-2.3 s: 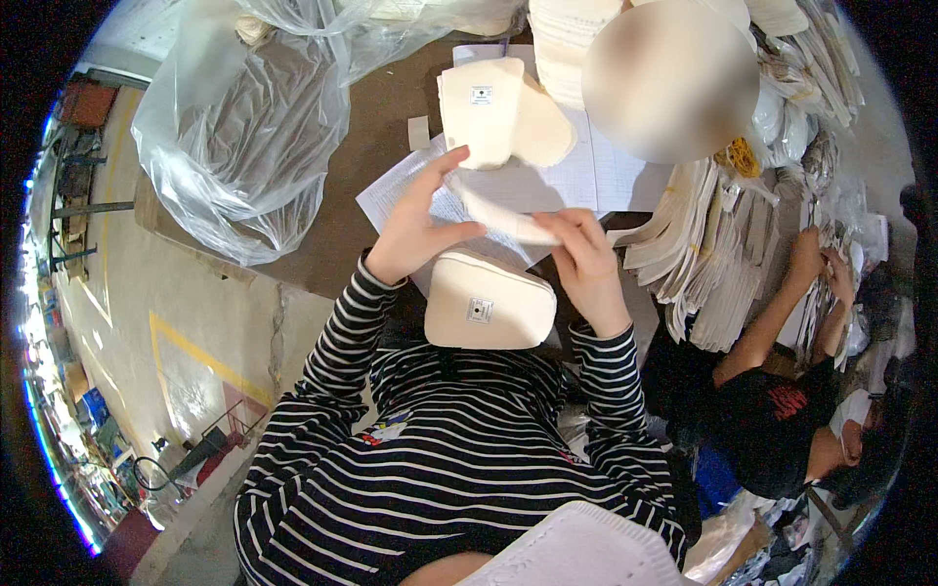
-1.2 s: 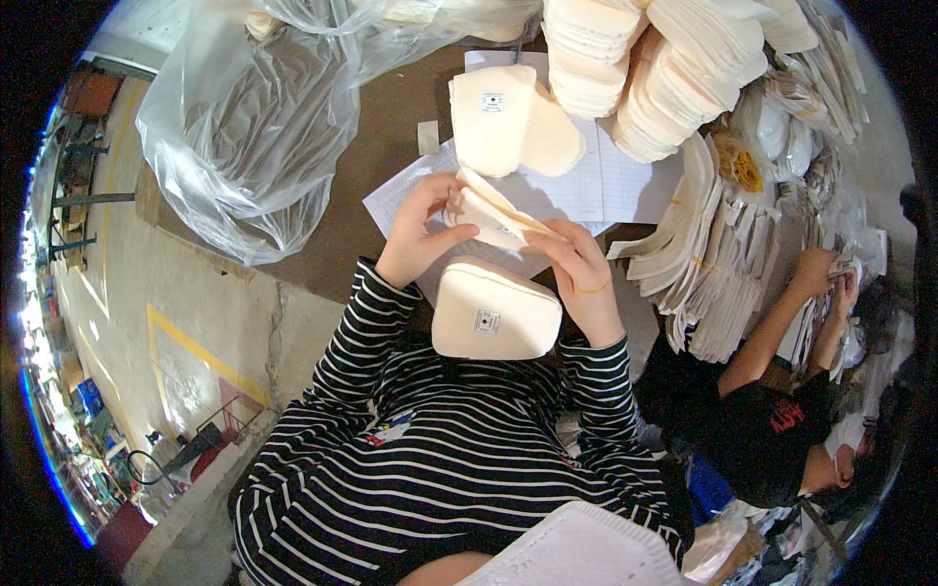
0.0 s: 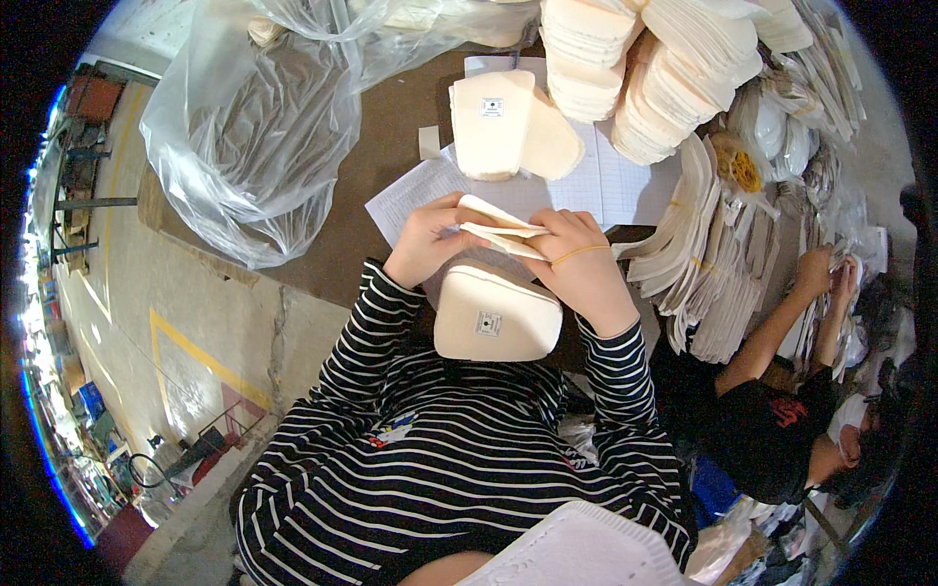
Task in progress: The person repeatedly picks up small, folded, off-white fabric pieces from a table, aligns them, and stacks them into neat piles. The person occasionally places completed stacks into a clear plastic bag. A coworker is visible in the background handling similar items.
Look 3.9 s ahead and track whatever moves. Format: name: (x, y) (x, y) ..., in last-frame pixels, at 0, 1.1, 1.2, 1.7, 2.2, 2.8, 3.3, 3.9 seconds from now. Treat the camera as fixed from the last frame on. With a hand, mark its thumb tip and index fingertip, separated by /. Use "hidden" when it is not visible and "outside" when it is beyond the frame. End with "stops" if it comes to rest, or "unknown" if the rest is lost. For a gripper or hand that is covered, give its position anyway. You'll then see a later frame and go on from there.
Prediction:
thick stack of cream fabric pieces: (497, 314) (497, 314) (497, 314) (497, 314) (497, 323) (501, 302) (491, 288) (545, 238)
thin bunch of cream fabric pieces: (501, 229) (497, 228) (498, 227) (506, 297) (495, 327) hidden hidden hidden
left hand: (486, 243)/(491, 222) (455, 218)/(457, 196) (456, 222)/(462, 199) (448, 288)/(452, 250) (464, 331)/(446, 266) (486, 329)/(466, 221) (490, 309)/(492, 240) (436, 214)/(435, 182)
right hand: (527, 254)/(525, 234) (552, 252)/(550, 229) (557, 242)/(554, 212) (571, 321)/(569, 280) (531, 344)/(559, 291) (531, 330)/(557, 263) (505, 301)/(515, 238) (548, 269)/(586, 224)

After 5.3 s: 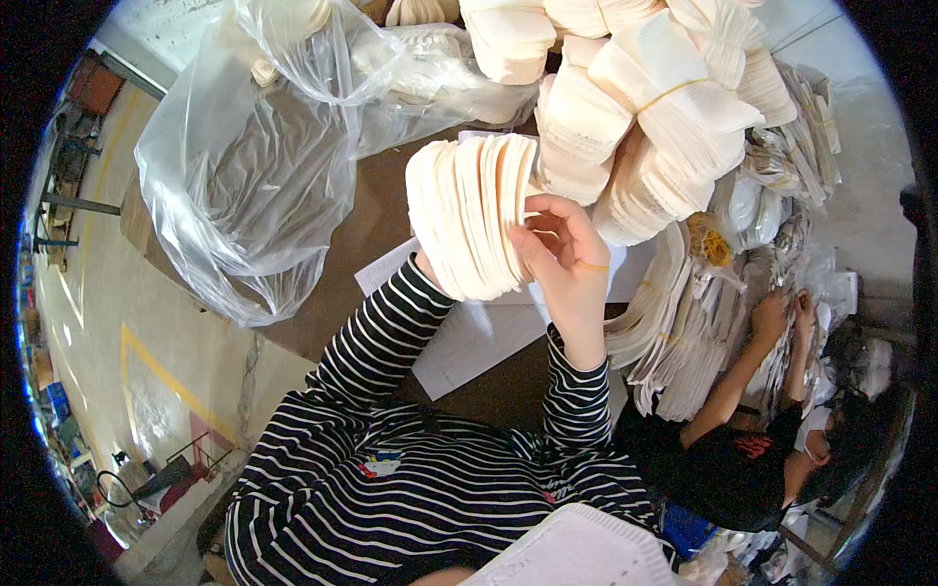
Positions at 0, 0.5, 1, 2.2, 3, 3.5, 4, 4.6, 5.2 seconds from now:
thick stack of cream fabric pieces: (472, 215) (475, 208) (476, 206) (482, 208) (490, 202) (489, 200) (487, 198) (485, 194) (417, 167)
left hand: (466, 195)/(513, 189) (453, 186)/(487, 163) (450, 183)/(480, 154) (446, 166)/(505, 151) (447, 170)/(493, 164) (445, 179)/(478, 175) (443, 175)/(480, 183) (443, 179)/(480, 179) (371, 166)/(410, 132)
right hand: (509, 230)/(521, 209) (524, 220)/(529, 202) (513, 222)/(524, 203) (497, 237)/(513, 208) (497, 232)/(512, 208) (510, 228)/(514, 212) (502, 231)/(510, 206) (495, 228)/(502, 206) (521, 216)/(534, 190)

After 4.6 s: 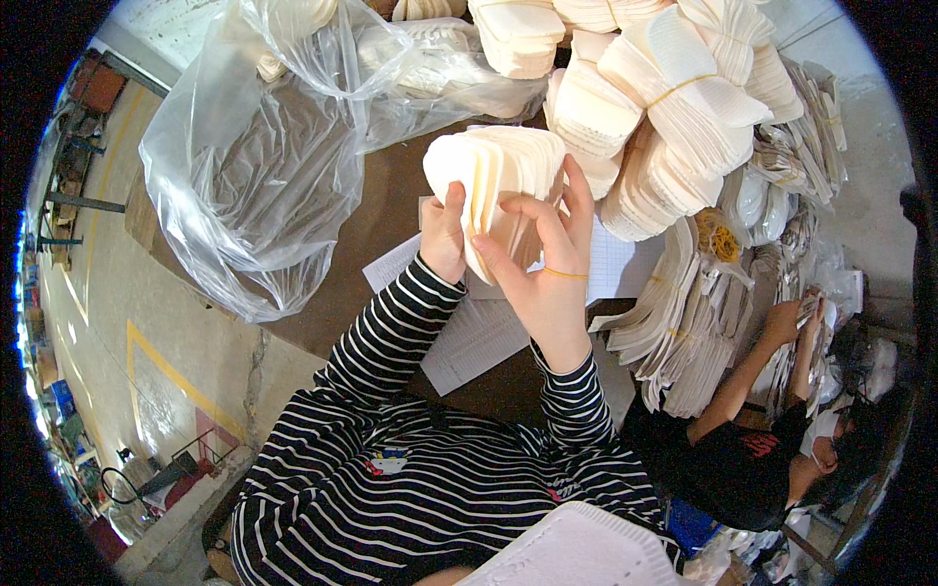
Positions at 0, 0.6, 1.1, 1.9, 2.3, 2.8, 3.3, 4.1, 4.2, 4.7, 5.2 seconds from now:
thick stack of cream fabric pieces: (494, 193) (427, 165) (369, 143) (450, 196) (452, 232) (441, 265) (548, 289) (519, 245) (459, 181) (481, 296) (466, 398)
single cream fabric piece: hidden (498, 199) (491, 195) (549, 188) (432, 254) hidden hidden hidden hidden hidden hidden
left hand: (451, 179)/(488, 179) (379, 166)/(417, 132) (315, 160)/(344, 114) (414, 213)/(399, 185) (406, 269)/(416, 239) (390, 303)/(429, 265) (496, 340)/(524, 310) (491, 290)/(509, 268) (396, 248)/(435, 219) (417, 333)/(471, 305) (473, 417)/(458, 399)
right hand: (504, 228)/(511, 206) (530, 215)/(543, 190) (502, 222)/(529, 188) (541, 263)/(546, 227) (445, 319)/(426, 290) (529, 324)/(530, 296) (587, 274)/(601, 216) (526, 384)/(499, 297) (633, 313)/(609, 227) (517, 406)/(522, 233) (480, 446)/(444, 406)

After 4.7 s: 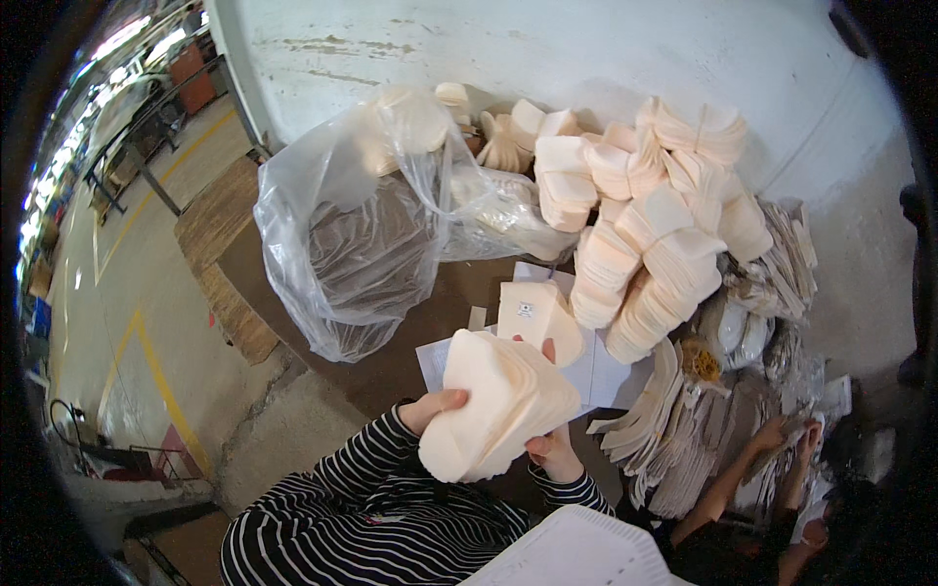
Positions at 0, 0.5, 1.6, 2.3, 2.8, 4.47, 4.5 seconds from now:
thick stack of cream fabric pieces: (495, 406) (470, 486) (522, 359) (387, 230) (590, 115) stops
left hand: (461, 393)/(497, 393) (485, 477)/(470, 469) (507, 384)/(497, 349) (387, 260)/(383, 236) (550, 166)/(541, 129) (388, 125)/(398, 131) (387, 125)/(397, 131)
right hand: (537, 438)/(549, 337) (491, 494)/(470, 452) (509, 431)/(498, 400) (531, 425)/(528, 416) (509, 424)/(508, 417) stops

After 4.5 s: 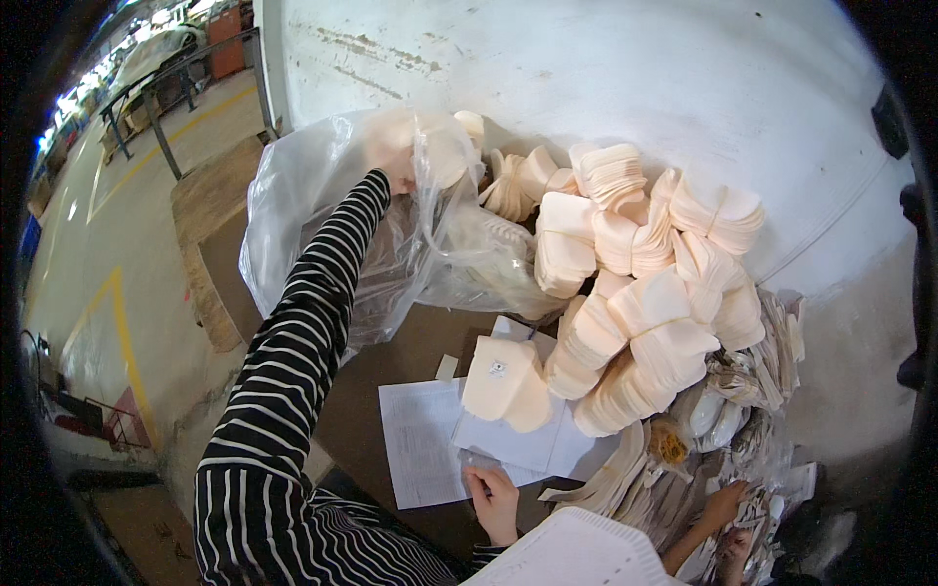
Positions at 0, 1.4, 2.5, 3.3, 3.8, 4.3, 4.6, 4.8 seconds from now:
clear plastic bag: (355, 229) (335, 276) (335, 282) (336, 305) stops
fanned stack of cream fabric pieces: hidden (384, 307) (419, 329) (488, 427) (520, 431) (524, 452) (569, 472) (574, 466)
small labelled stack of cream fabric pieces: hidden hidden hidden hidden (481, 421) (470, 430) (504, 377) (507, 363)
left hand: (413, 145)/(421, 153) (356, 357)/(364, 298) (314, 355)/(313, 344) (463, 444)/(462, 384) (484, 477)/(482, 409) (468, 449)/(462, 396) (491, 387)/(487, 339) (505, 468)/(514, 405)
right hand: (471, 477)/(470, 469) (444, 474)/(446, 458) (422, 358)/(471, 333) (519, 469)/(521, 439) (496, 453)/(542, 434) (523, 466)/(554, 444) (571, 491)/(590, 469) (544, 486)/(592, 468)

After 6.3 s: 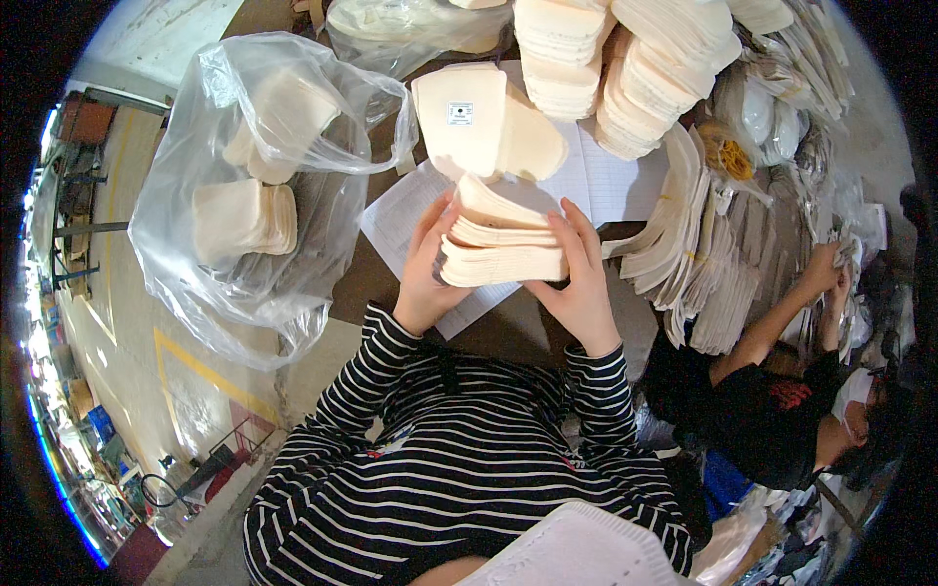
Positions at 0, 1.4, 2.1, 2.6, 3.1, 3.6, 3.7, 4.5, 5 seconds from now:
fanned stack of cream fabric pieces: (503, 234) (511, 206) stops
small labelled stack of cream fabric pieces: (503, 264) (509, 265) (506, 263) (502, 270) (491, 276) (491, 300) (492, 304) stops
left hand: (487, 275)/(454, 199) (477, 287)/(472, 240) (485, 296)/(457, 223) (469, 297)/(458, 259) (470, 297)/(455, 258) (451, 317)/(451, 284) (454, 315)/(449, 282) (472, 245)/(467, 199) (470, 248)/(458, 202)
right hand: (521, 280)/(544, 214) (535, 282)/(560, 239) (519, 287)/(545, 246) (527, 288)/(546, 251) (521, 297)/(536, 258) (528, 319)/(534, 283) (526, 325)/(536, 286) (534, 264)/(551, 226) (534, 254)/(533, 233)

